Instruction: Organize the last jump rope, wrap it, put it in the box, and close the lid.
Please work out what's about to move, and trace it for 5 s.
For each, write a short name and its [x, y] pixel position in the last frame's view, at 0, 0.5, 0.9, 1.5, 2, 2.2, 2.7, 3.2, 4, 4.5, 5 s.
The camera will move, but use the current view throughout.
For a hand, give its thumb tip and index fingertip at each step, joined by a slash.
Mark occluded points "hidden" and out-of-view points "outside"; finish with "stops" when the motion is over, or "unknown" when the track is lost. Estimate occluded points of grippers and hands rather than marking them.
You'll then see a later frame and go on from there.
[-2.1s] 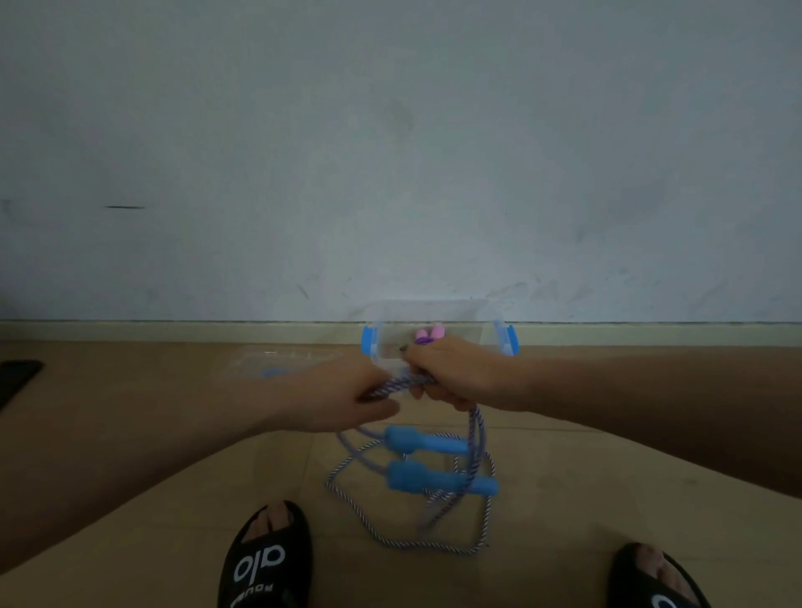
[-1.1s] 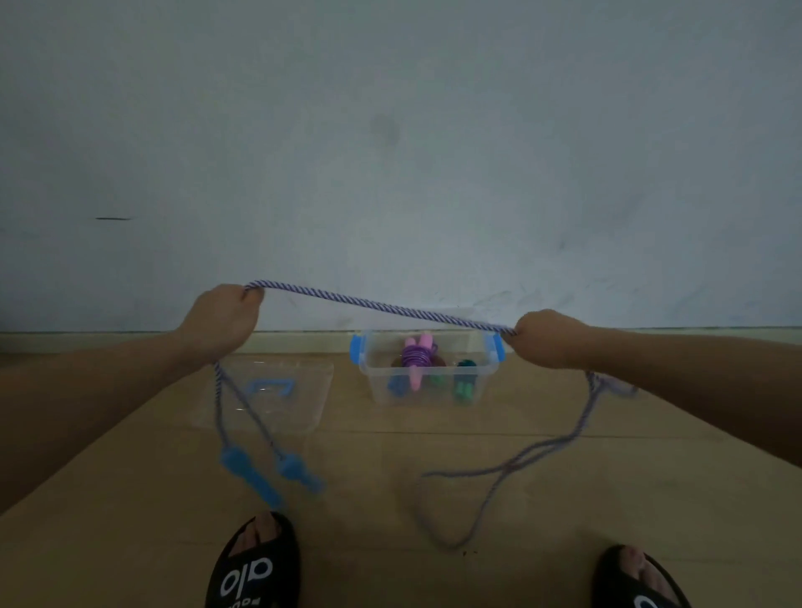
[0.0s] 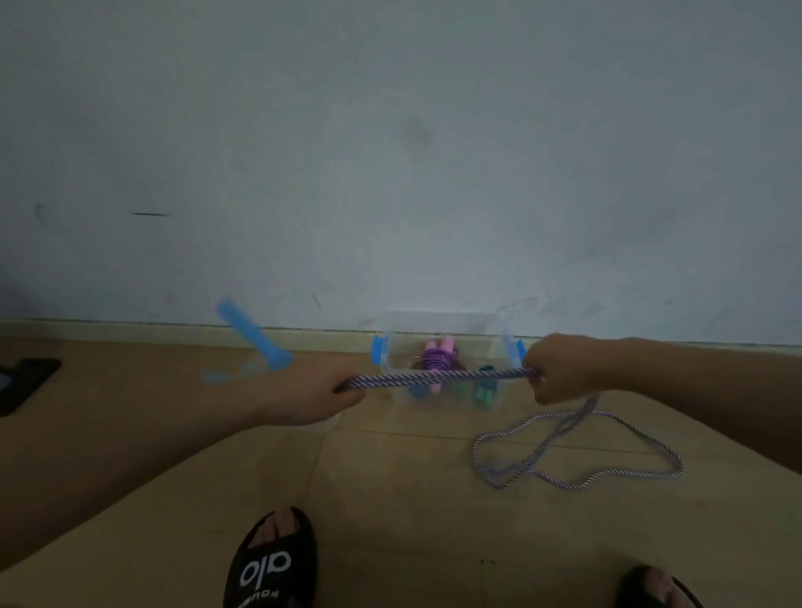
striped jump rope with blue handles: [439, 376] [421, 409] [408, 373] [421, 371] [423, 379] [424, 391] [415, 373] [411, 368] [412, 366] [423, 407] [455, 357]
left hand: [363, 387]/[344, 394] [413, 384]/[405, 393] [374, 377]/[364, 379] [405, 406]/[380, 374] [370, 392]/[381, 380] [398, 405]/[411, 396] [410, 410]/[404, 362] [377, 375]/[370, 370] [383, 392]/[381, 401] [390, 404]/[386, 392] [431, 377]/[424, 375]
right hand: [539, 389]/[548, 385] [391, 354]/[411, 391] [410, 359]/[423, 391] [429, 353]/[434, 382] [431, 361]/[429, 392] [402, 359]/[404, 390] [432, 354]/[427, 367] [447, 340]/[449, 363] [424, 415]/[424, 418] [422, 365]/[441, 378] unknown

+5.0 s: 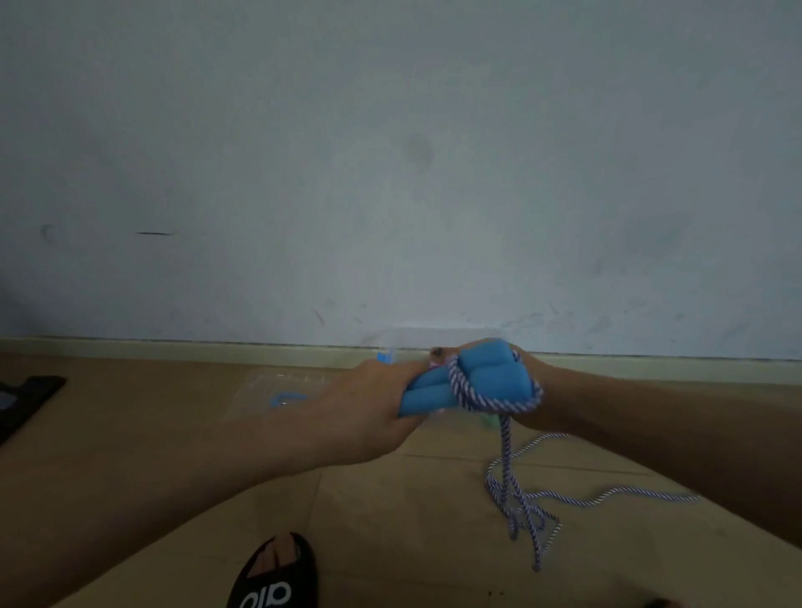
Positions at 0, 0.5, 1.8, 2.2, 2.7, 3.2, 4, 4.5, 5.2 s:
striped jump rope with blue handles: [457, 386] [396, 368] [414, 438] [460, 402] [399, 410] [459, 441] [452, 374] [381, 426] [435, 388]
left hand: [433, 405]/[426, 406] [367, 386]/[364, 388] [377, 437]/[378, 442] [434, 409]/[429, 396] [366, 414]/[368, 410] [422, 433]/[422, 412] [440, 409]/[418, 372] [352, 432]/[359, 427] [422, 395]/[419, 376]

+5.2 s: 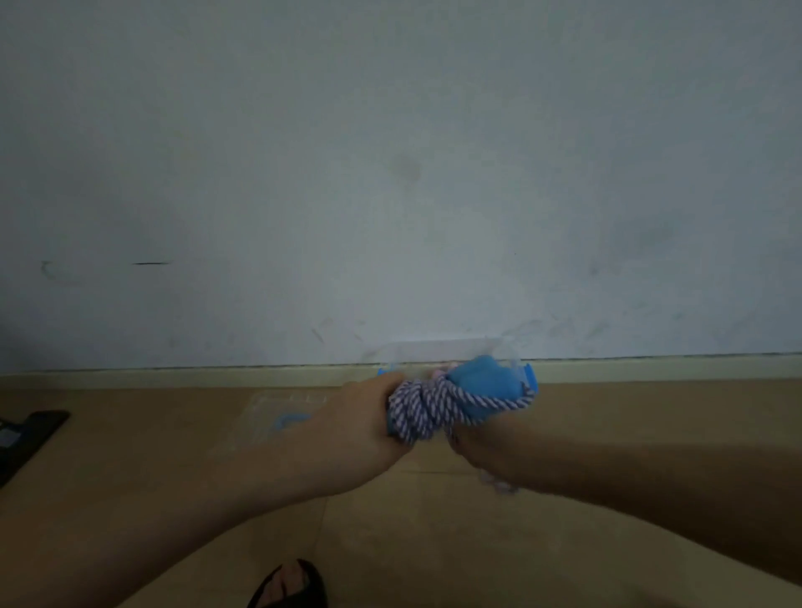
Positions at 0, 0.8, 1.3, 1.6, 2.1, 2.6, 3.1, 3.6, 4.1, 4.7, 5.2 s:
striped jump rope with blue handles: [432, 405] [433, 476] [399, 382] [391, 464] [425, 423] [391, 404] [410, 438] [411, 404] [419, 406] [413, 427] [405, 418]
left hand: [418, 414]/[415, 394] [402, 463]/[414, 447] [385, 423]/[391, 423] [377, 474]/[387, 469] [412, 429]/[427, 399] [381, 443]/[381, 438] [414, 476]/[409, 450] [446, 417]/[413, 422] [445, 419]/[438, 394] [459, 413]/[442, 413] [441, 400]/[432, 386]
right hand: [443, 420]/[455, 447] [383, 374]/[435, 393] [447, 425]/[472, 481] [386, 421]/[430, 447] [443, 405]/[435, 389] [421, 417]/[460, 442] [415, 395]/[455, 408] [427, 379]/[474, 404] [432, 368]/[474, 393] [413, 375]/[460, 399] [438, 379]/[443, 393]

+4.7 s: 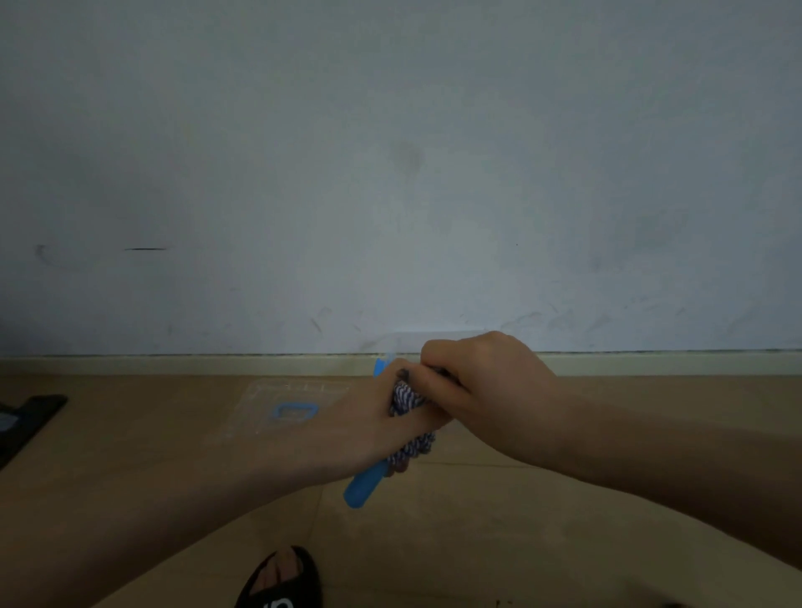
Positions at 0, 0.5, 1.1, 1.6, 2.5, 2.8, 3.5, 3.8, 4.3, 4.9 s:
striped jump rope with blue handles: [407, 417] [398, 408] [401, 400] [409, 399] [408, 401] [413, 409] [407, 432] [411, 434] [412, 448] [399, 434]
left hand: [454, 405]/[437, 404] [436, 391]/[428, 377] [438, 407]/[409, 394] [439, 414]/[413, 396] [434, 417]/[410, 392] [437, 431]/[440, 393] [424, 450]/[433, 424] [428, 455]/[442, 421] [425, 464]/[437, 415] [422, 458]/[416, 429]
right hand: [407, 364]/[455, 391] [433, 369]/[439, 384] [427, 386]/[445, 390] [436, 388]/[431, 372] [444, 395]/[439, 386] [434, 400]/[431, 394] [465, 437]/[439, 433] [463, 425]/[425, 415] [465, 446]/[461, 430] [455, 418]/[425, 425]

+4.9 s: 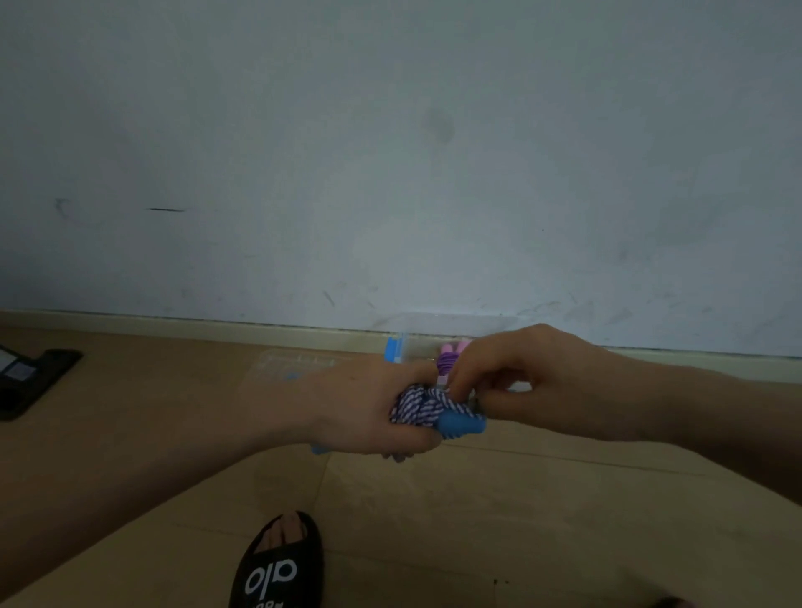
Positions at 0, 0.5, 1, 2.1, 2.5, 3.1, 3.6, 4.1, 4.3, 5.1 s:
striped jump rope with blue handles: [424, 409] [440, 414] [454, 395] [455, 330] [458, 330] [427, 353] stops
clear plastic lid with blue handle: [291, 371] [291, 371] [291, 371] [291, 371] [291, 371] [291, 371] [291, 371] [305, 400] [305, 383] [398, 316]
left hand: [441, 436]/[436, 407] [456, 461]/[476, 401] [467, 432]/[490, 382] [461, 310]/[466, 320] [469, 313]/[448, 323] [426, 337]/[418, 337] [358, 385]/[343, 375] [362, 416]/[357, 414] [365, 379]/[351, 381] [380, 239]/[374, 240]
right hand: [480, 398]/[449, 402] [471, 394]/[460, 378] [482, 375]/[456, 368] [459, 334]/[453, 337] [462, 335]/[463, 337] [433, 354]/[443, 360] [393, 330]/[396, 331] [396, 346]/[397, 347] [414, 341]/[413, 343] [440, 328]/[443, 361]

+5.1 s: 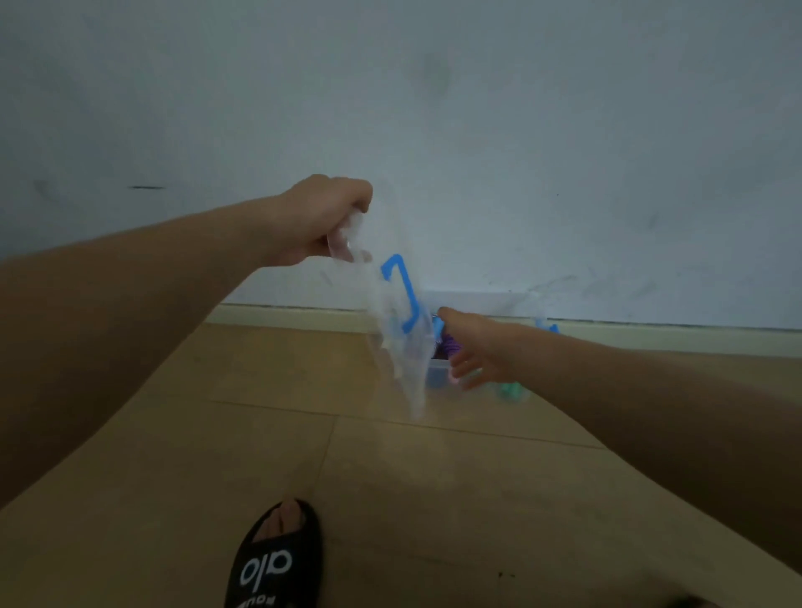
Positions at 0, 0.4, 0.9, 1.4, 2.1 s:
clear plastic lid with blue handle: [391, 298] [453, 287] [481, 302] stops
left hand: [361, 212]/[352, 213] [370, 262]/[375, 273] [405, 320]/[396, 335] stops
right hand: [437, 311]/[442, 346] [529, 323]/[529, 332] [546, 322]/[553, 315] [541, 322]/[548, 316] [542, 323]/[550, 334]

